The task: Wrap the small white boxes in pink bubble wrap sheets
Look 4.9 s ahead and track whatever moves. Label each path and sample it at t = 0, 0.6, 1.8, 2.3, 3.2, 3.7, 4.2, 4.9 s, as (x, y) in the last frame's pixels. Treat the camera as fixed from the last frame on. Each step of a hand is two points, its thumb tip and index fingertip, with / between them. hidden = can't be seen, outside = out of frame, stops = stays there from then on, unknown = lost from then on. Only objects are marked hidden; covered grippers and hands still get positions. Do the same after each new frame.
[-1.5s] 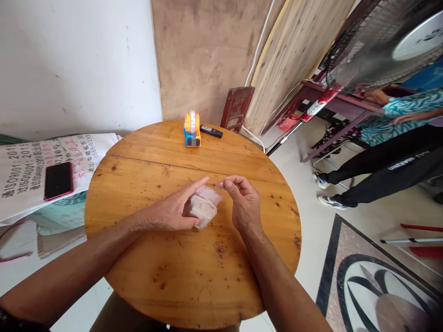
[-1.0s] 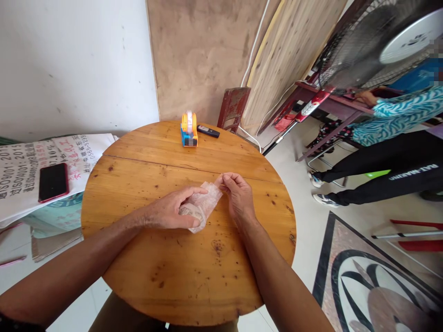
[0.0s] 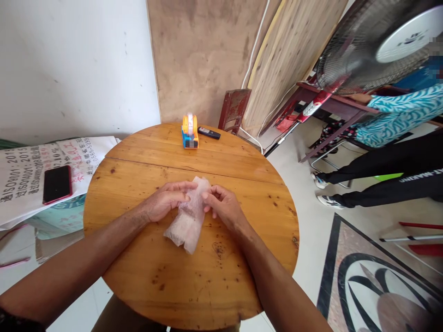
small white box with red logo: (183, 228) (190, 211) (197, 203) stops
pink bubble wrap sheet: (188, 217) (200, 195) (201, 190) (202, 190) (194, 202) (196, 206) (192, 202) (192, 202)
left hand: (191, 201)/(199, 188) (184, 184)/(189, 172) (174, 181)/(178, 167) (173, 203)/(184, 203) (196, 222)/(194, 178) (198, 227)/(197, 180) unknown
right hand: (202, 193)/(207, 198) (220, 182)/(222, 188) (227, 182)/(231, 173) (227, 183)/(230, 173) (228, 182)/(229, 172) (232, 189)/(231, 180) (187, 198)/(185, 202) (218, 194)/(217, 190)

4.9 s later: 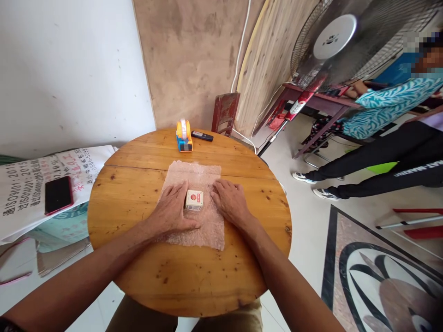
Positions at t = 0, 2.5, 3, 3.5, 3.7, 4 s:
small white box with red logo: (195, 200) (195, 200) (195, 200) (195, 200) (195, 200) (237, 181)
left hand: (196, 224)/(191, 182) (195, 221)/(192, 191) (196, 220)/(190, 185) (193, 216)/(189, 186) (189, 211)/(186, 182) (189, 213)/(186, 180)

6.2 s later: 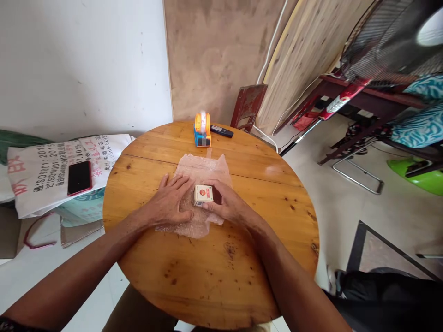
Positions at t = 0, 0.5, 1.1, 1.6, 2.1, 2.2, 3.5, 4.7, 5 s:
pink bubble wrap sheet: (197, 196) (197, 196) (197, 196) (197, 196) (209, 196) (210, 193) (212, 189) (210, 183) (210, 184)
left hand: (190, 212)/(194, 181) (187, 212)/(194, 181) (188, 210)/(192, 179) (176, 234)/(187, 224) (188, 215)/(192, 218) (188, 213)/(192, 215) (206, 195)/(199, 198) (205, 193)/(203, 189) (196, 195)/(198, 181)
right hand: (203, 205)/(201, 188) (206, 207)/(204, 190) (211, 202)/(208, 186) (217, 206)/(208, 187) (209, 205)/(205, 189) (209, 205)/(205, 190) (213, 195)/(218, 198) (211, 199)/(206, 197) (206, 204)/(202, 201)

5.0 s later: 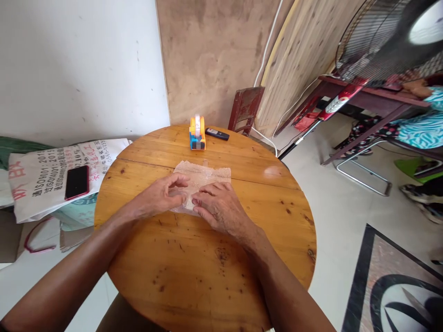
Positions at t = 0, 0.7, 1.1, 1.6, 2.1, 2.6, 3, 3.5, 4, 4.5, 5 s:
small white box with red logo: (190, 201) (188, 203) (188, 204) (197, 204) (201, 204) (200, 202) (199, 204) (201, 204) (201, 204) (197, 204) (195, 201)
pink bubble wrap sheet: (199, 187) (196, 187) (200, 185) (200, 186) (209, 193) (205, 193) (205, 193) (209, 192) (204, 189) stops
left hand: (187, 198)/(190, 184) (172, 198)/(166, 193) (186, 195)/(180, 194) (193, 204)/(197, 207) (195, 202)/(204, 199) (196, 203)/(204, 201) (196, 203)/(203, 202) (198, 203)/(201, 203) (195, 202)/(201, 205) (191, 202)/(200, 182) (194, 203)/(202, 195)
right hand: (197, 208)/(194, 205) (196, 208)/(189, 202) (194, 209)/(189, 199) (204, 205)/(197, 186) (222, 193)/(214, 188) (215, 200)/(215, 193) (216, 204)/(218, 186) (222, 203)/(224, 191) (205, 191)/(208, 181) (206, 207)/(199, 184) (217, 187)/(209, 179)

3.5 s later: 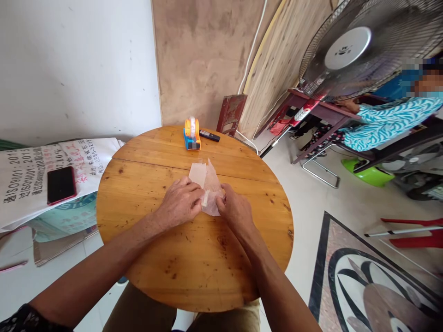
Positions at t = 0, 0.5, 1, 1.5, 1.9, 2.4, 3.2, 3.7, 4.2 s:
left hand: (200, 197)/(202, 198) (197, 197)/(202, 199) (194, 197)/(201, 179) (196, 198)/(203, 191) (197, 198)/(207, 192) (196, 199)/(206, 193) (196, 199)/(206, 190) (195, 197)/(204, 191) (195, 195)/(190, 173)
right hand: (220, 197)/(220, 186) (206, 186)/(207, 178) (208, 200)/(200, 181) (216, 183)/(208, 176) (209, 184)/(200, 181) (219, 180)/(217, 179) (201, 169)/(209, 171) (204, 167)/(205, 165) (206, 181)/(210, 181)

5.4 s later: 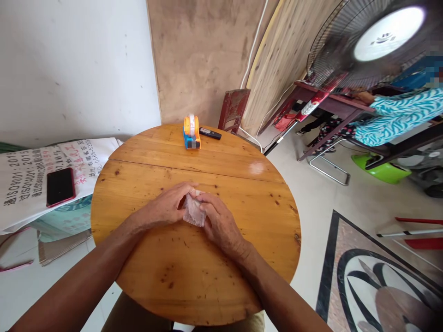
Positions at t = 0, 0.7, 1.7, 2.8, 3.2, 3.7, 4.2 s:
small white box with red logo: (195, 211) (194, 213) (200, 206) (197, 206) (193, 204) (197, 202) (197, 204)
left hand: (194, 211)/(197, 200) (193, 198)/(188, 204) (200, 204)/(204, 196) (198, 198)/(199, 198) (196, 197)/(198, 197) (195, 196)/(197, 194) (198, 197)/(200, 189)
right hand: (205, 215)/(195, 212) (199, 198)/(198, 196) (201, 202)/(205, 180) (201, 199)/(195, 199) (199, 205)/(193, 205) (210, 202)/(204, 195) (196, 214)/(198, 186)

